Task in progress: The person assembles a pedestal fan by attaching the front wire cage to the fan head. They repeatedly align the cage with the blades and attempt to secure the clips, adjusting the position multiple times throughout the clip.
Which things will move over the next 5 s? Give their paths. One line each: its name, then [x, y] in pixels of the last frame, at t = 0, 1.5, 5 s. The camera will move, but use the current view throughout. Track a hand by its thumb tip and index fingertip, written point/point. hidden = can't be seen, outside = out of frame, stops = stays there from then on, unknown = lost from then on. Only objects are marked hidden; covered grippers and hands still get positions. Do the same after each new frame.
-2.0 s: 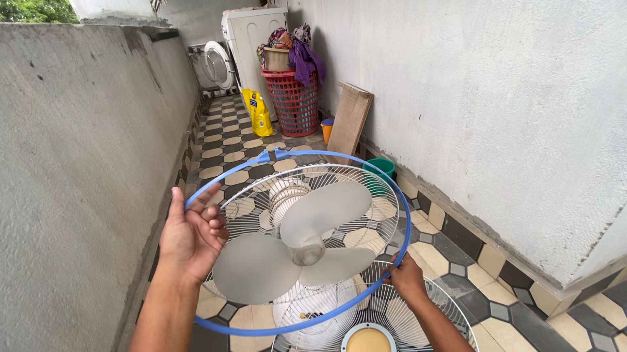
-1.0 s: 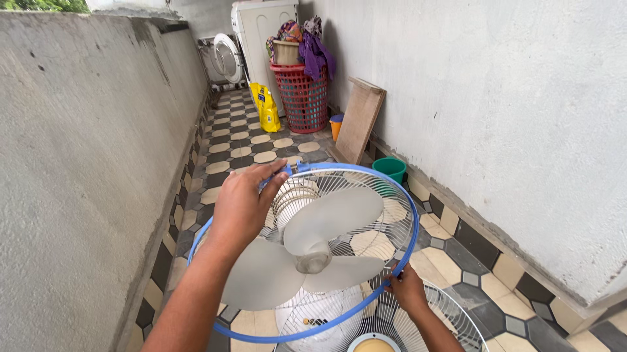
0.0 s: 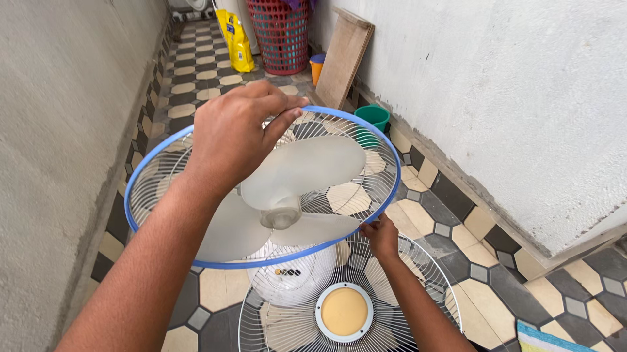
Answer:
blue plastic fan rim ring: [263, 186] [259, 187] [328, 141]
left hand: [300, 112]/[298, 105] [292, 102]/[288, 98] unknown
right hand: [364, 224]/[369, 217] [392, 162]/[388, 149] [285, 245]/[279, 246]

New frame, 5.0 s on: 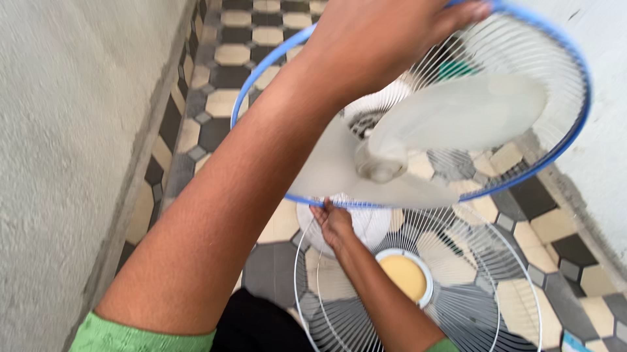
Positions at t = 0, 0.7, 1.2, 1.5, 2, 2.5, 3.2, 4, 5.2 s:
blue plastic fan rim ring: [411, 103] [419, 112] [424, 109] [429, 151] [419, 127] [434, 148] [423, 184] [418, 123] [389, 144]

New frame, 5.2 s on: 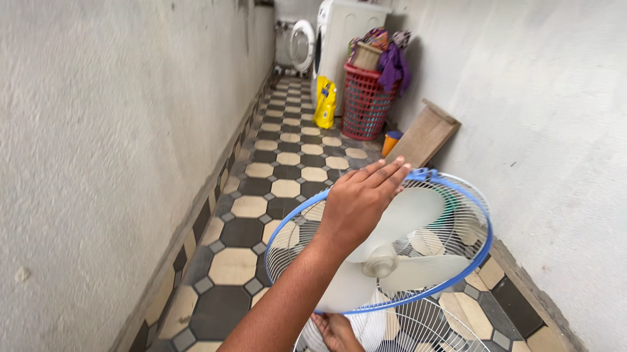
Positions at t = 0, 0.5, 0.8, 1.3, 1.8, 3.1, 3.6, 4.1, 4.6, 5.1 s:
blue plastic fan rim ring: [379, 244] [373, 252] [376, 248] [391, 248] [396, 250] [378, 241] [367, 238] [371, 227] [379, 221] [386, 220]
left hand: [395, 192]/[404, 166] [427, 176]/[423, 166] [427, 178]/[423, 169] [426, 180]/[422, 169] [423, 183]/[420, 171] [414, 187]/[412, 171] [415, 184]/[412, 168] [410, 175]/[405, 160] [401, 170]/[398, 155] [388, 169]/[386, 154]
right hand: [326, 305]/[318, 303] [324, 297]/[317, 294] [333, 308]/[325, 304] [483, 217]/[489, 192] [485, 214]/[472, 203] [481, 262]/[484, 255] [460, 292]/[462, 286] [405, 310]/[405, 307] [399, 306]/[400, 304] [368, 309]/[373, 300]

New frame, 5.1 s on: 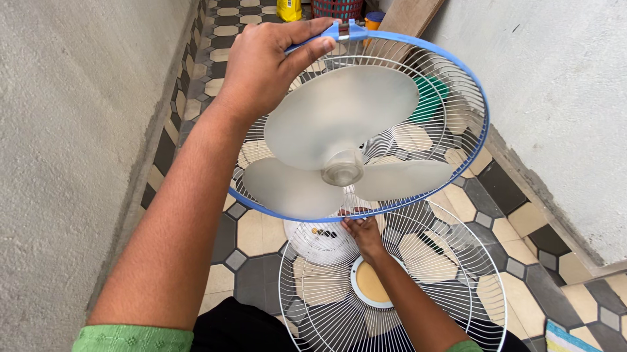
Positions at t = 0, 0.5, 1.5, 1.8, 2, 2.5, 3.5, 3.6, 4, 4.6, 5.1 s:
blue plastic fan rim ring: [353, 125] [365, 122] [373, 121] [375, 121] [377, 124] [378, 123] [378, 130] [376, 133] [370, 136] [361, 138] [335, 135]
left hand: [329, 47]/[327, 24] [336, 40]/[334, 17] [329, 45]/[330, 20] [325, 50]/[325, 25] [326, 51]/[325, 25] [324, 54]/[323, 29] [313, 64]/[317, 38] [305, 68]/[308, 42] [284, 75]/[287, 54] [276, 80]/[279, 57] [266, 82]/[270, 56]
right hand: [348, 220]/[353, 210] [316, 221]/[317, 216] [288, 210]/[284, 201] [284, 205]/[285, 199] [279, 208]/[284, 202] [267, 214]/[271, 202] [263, 208]/[267, 204] [266, 205]/[266, 205] [273, 212]/[273, 208] [282, 228]/[285, 224] [272, 245]/[267, 238]

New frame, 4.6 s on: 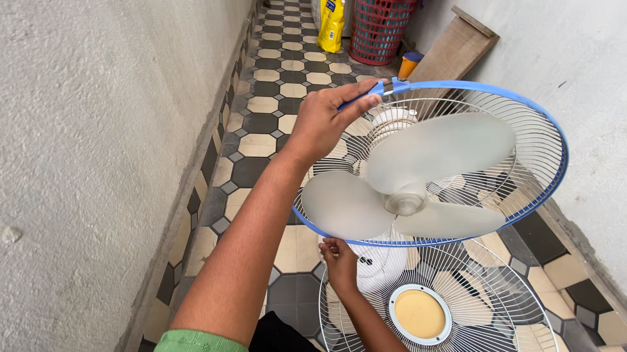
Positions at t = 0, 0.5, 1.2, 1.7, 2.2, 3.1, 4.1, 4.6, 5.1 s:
blue plastic fan rim ring: [428, 164] [430, 158] [415, 171] [420, 170] [415, 172] [414, 176] [423, 158] [413, 141] [390, 148]
left hand: [377, 100]/[379, 80] [370, 101]/[372, 79] [320, 135]/[316, 115] [281, 194]/[282, 183] [289, 198]/[287, 184] [285, 205]/[281, 198] [345, 241]/[341, 237] [397, 241]/[395, 237] [429, 242]/[425, 241]
right hand: [321, 244]/[323, 240] [322, 259]/[320, 252] [413, 95]/[391, 73] [433, 80]/[423, 62] [438, 82]/[430, 66] [437, 83]/[429, 66] [417, 89]/[413, 79] [437, 89]/[431, 86] [420, 91]/[414, 88]

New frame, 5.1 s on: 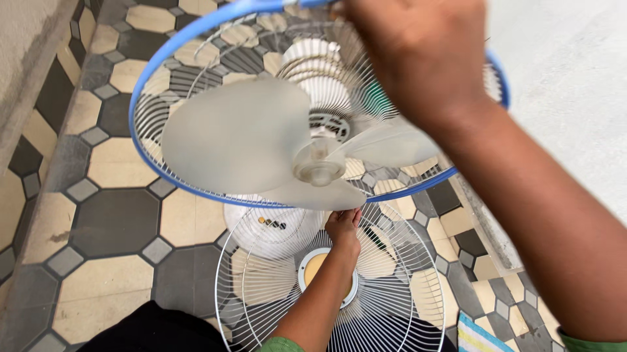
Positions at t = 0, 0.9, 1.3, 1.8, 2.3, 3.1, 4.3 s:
blue plastic fan rim ring: [319, 102] [315, 129] [324, 133] [330, 143] [343, 140] [332, 127] [375, 145]
left hand: [353, 205]/[350, 203] [415, 180]/[408, 176] [451, 172]/[450, 174] [421, 181]/[420, 181] [434, 170]/[430, 159] [419, 165]/[413, 162] [495, 151]/[495, 130]
right hand: [359, 15]/[351, 8] [335, 28]/outside [344, 37]/outside [344, 44]/[335, 12] [319, 35]/[312, 13] [248, 66]/[238, 28] [260, 62]/[258, 54]

